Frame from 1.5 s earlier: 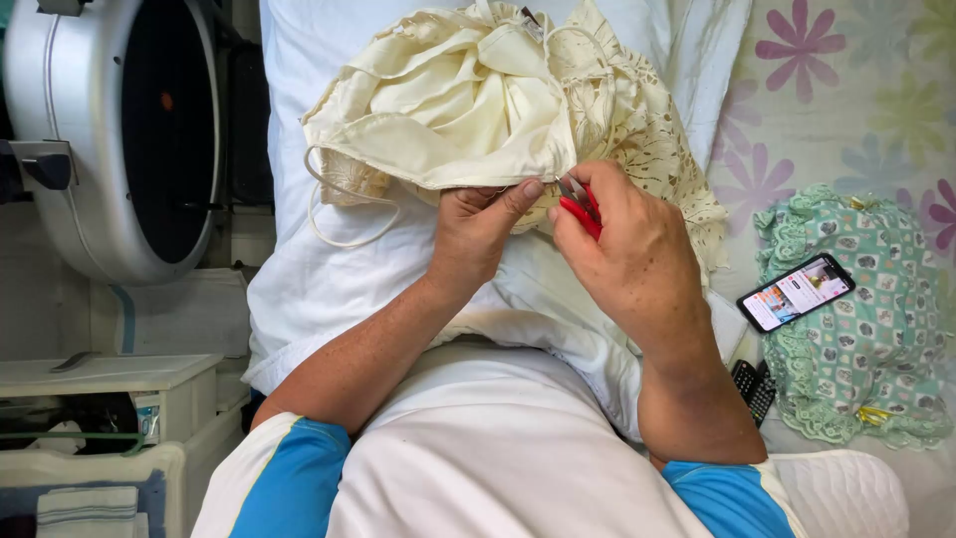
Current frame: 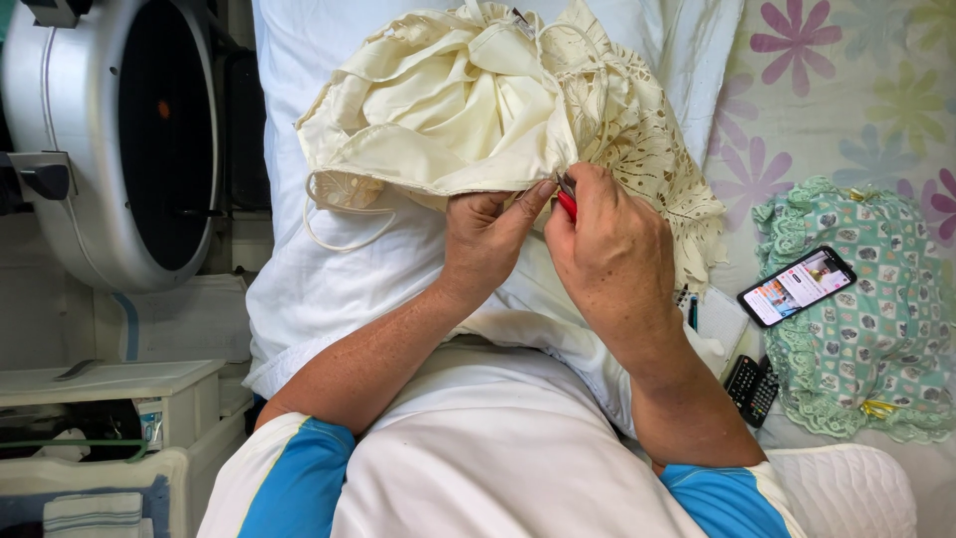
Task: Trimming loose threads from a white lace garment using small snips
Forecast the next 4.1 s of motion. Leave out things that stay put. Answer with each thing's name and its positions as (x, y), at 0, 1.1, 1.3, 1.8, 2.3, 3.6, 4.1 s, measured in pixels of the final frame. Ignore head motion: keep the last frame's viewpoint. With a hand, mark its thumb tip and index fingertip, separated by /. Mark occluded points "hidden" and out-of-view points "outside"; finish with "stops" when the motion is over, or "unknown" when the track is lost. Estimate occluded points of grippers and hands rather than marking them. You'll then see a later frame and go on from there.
cream lace garment: (520, 124) (523, 122) (518, 119) (505, 113) stops
red-handled thread snips: (569, 202) (597, 196) (587, 192) (566, 159) (558, 181) (564, 173) (537, 196)
left hand: (552, 185)/(554, 173) (552, 164)/(554, 186) (542, 162)/(540, 190) (516, 147)/(522, 168) (517, 141)/(504, 187) (512, 153)/(510, 185) (513, 141)/(517, 160)
right hand: (569, 202)/(574, 175) (565, 168)/(556, 149) (562, 160)/(557, 163) (539, 157)/(534, 168) (539, 148)/(528, 141) (533, 140)/(522, 147) (525, 141)/(516, 150)

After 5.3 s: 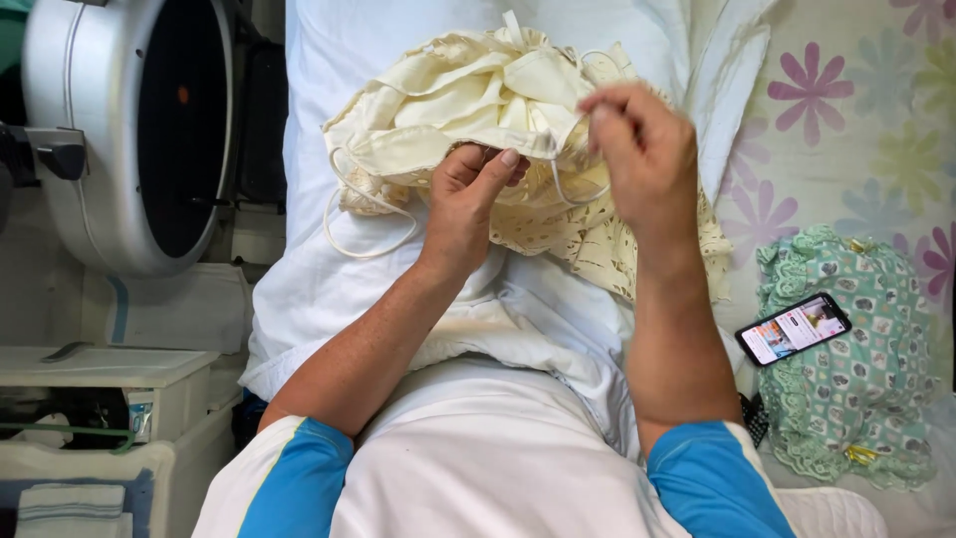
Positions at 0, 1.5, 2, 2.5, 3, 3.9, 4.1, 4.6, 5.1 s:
cream lace garment: (535, 130) (545, 145) (540, 142) (538, 139) (542, 146) stops
red-handled thread snips: hidden (593, 238) (591, 215) (584, 208) (583, 210) (591, 215) (591, 216) (590, 218) (595, 227)
left hand: (511, 157)/(505, 179) (503, 231)/(500, 230) (522, 164)/(533, 163) (530, 164)/(536, 164) (546, 182)/(549, 177) (552, 190)/(552, 185) stops
right hand: (607, 112)/(581, 114) (551, 248)/(564, 218) (570, 208)/(579, 170) (568, 207)/(567, 180) (561, 212)/(571, 193) (573, 217)/(585, 194) stops

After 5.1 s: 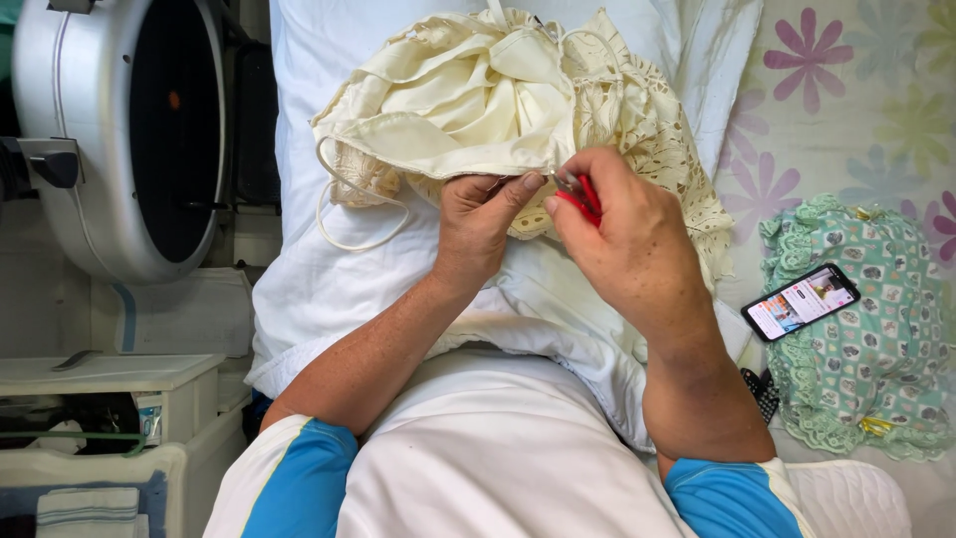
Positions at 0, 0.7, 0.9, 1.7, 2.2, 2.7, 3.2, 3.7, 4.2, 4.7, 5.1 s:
cream lace garment: (529, 123) (538, 129) (539, 133) (535, 139) (535, 140) (537, 137) (547, 140) (544, 137) (545, 134) (531, 134) (527, 133)
left hand: (539, 171)/(539, 165) (540, 173)/(540, 164) (534, 173)/(538, 167) (535, 187)/(535, 173) (536, 190)/(537, 173) (538, 179)/(537, 173) (541, 178)/(542, 171) (523, 175)/(517, 168) (527, 175)/(520, 173) (541, 179)/(538, 174) (542, 181)/(540, 176)
right hand: (556, 199)/(570, 173) (556, 197)/(565, 177) (552, 200)/(565, 180) (557, 221)/(557, 186) (559, 219)/(561, 184) (559, 216)/(560, 176) (558, 207)/(576, 154) (559, 195)/(561, 153) (558, 200)/(566, 152) (559, 220)/(567, 178) (555, 218)/(564, 178)

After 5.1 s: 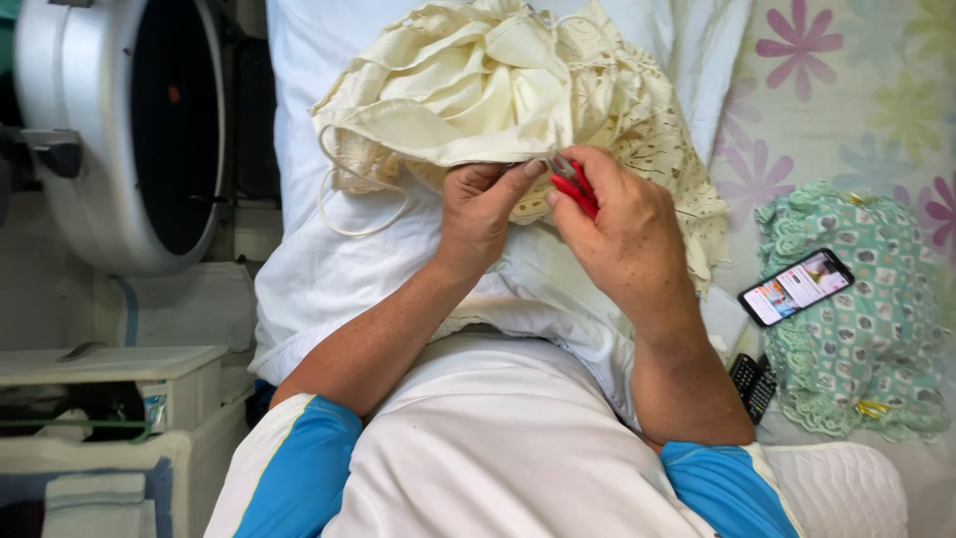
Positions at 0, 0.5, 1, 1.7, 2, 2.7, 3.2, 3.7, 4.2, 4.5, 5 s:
cream lace garment: (526, 112) (527, 117) (530, 115) (538, 117) (535, 118) (554, 136) (560, 136) (554, 133) stops
red-handled thread snips: (574, 187) (572, 183) (572, 185) (592, 174) (575, 184) (571, 185) (572, 190) (593, 189) (572, 193) stops
right hand: (553, 193)/(562, 154) (558, 189)/(563, 155) (559, 186)/(564, 155) (571, 177)/(589, 141) (554, 193)/(569, 160) (558, 197)/(570, 163) (559, 197)/(572, 168) (566, 198)/(589, 157) (555, 200)/(568, 168) (558, 199)/(565, 171) (562, 196)/(570, 166)

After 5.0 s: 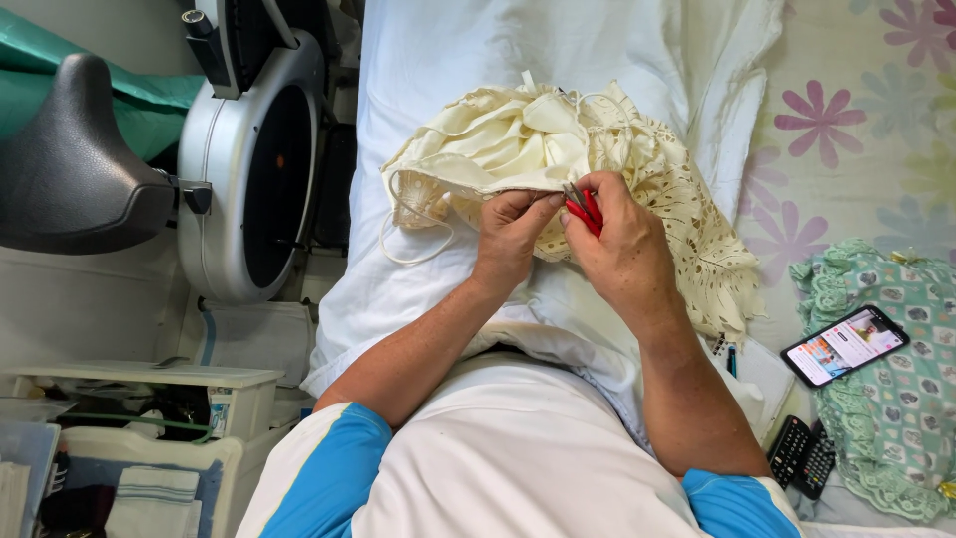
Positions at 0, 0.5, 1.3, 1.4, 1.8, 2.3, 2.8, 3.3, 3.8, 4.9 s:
cream lace garment: (568, 170) (566, 168) (555, 160) (544, 160) (538, 163) (537, 163) (541, 162) stops
red-handled thread snips: (584, 211) (584, 195) (595, 188) (594, 188) (572, 197) (569, 195) (566, 199) (567, 205) (566, 207) (590, 178)
left hand: (564, 192)/(567, 188) (525, 188)/(545, 202) (533, 171)/(539, 173) (536, 171)/(542, 173) (543, 174)/(549, 176) (545, 176)/(552, 179) stops
right hand: (574, 215)/(580, 191) (569, 205)/(573, 167) (581, 189)/(579, 159) (581, 192)/(582, 157) (556, 202)/(562, 185) (558, 199)/(562, 185) (546, 206)/(563, 179) (543, 210)/(563, 179) (544, 209)/(568, 176) (576, 179)/(596, 153)

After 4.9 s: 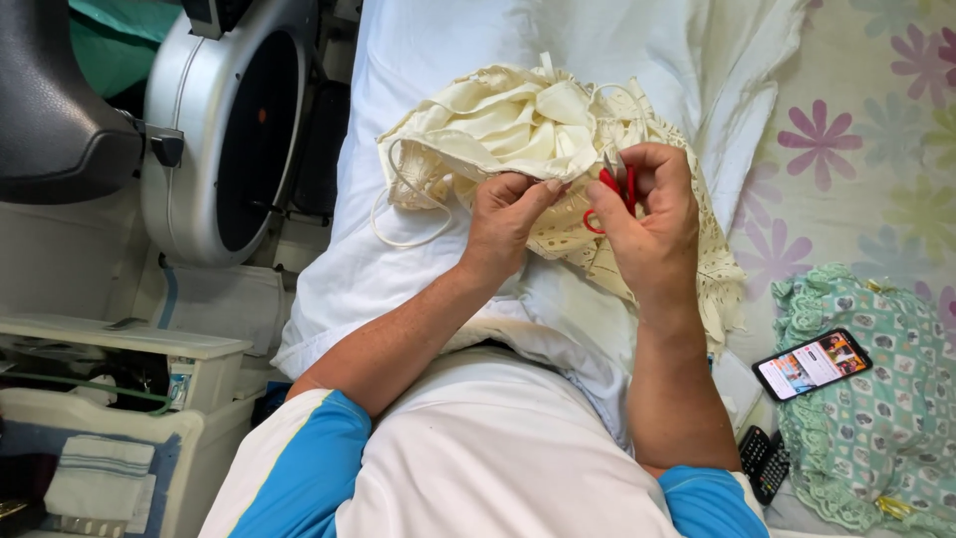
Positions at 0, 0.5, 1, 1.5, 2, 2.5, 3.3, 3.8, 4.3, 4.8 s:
cream lace garment: (565, 160) (570, 161) (572, 150) (566, 152) (567, 154) (570, 155) (576, 160) (577, 170) stops
red-handled thread snips: (614, 185) (595, 207) (586, 203) (579, 192) (582, 195) (586, 197) (610, 193) (589, 216) stops
left hand: (560, 179)/(563, 184) (562, 183)/(564, 186) (540, 175)/(541, 179) (543, 174)/(549, 176) (549, 178)/(553, 178) (553, 180)/(554, 181) (557, 186)/(561, 196) (562, 194)/(562, 209) (560, 196)/(557, 215) (563, 194)/(531, 225)
right hand: (599, 185)/(624, 160) (582, 210)/(592, 168) (568, 208)/(567, 164) (564, 196)/(566, 162) (570, 205)/(571, 172) (577, 202)/(576, 173) (590, 191)/(604, 164) (573, 221)/(580, 197) (576, 221)/(584, 195) (576, 214)/(588, 195)

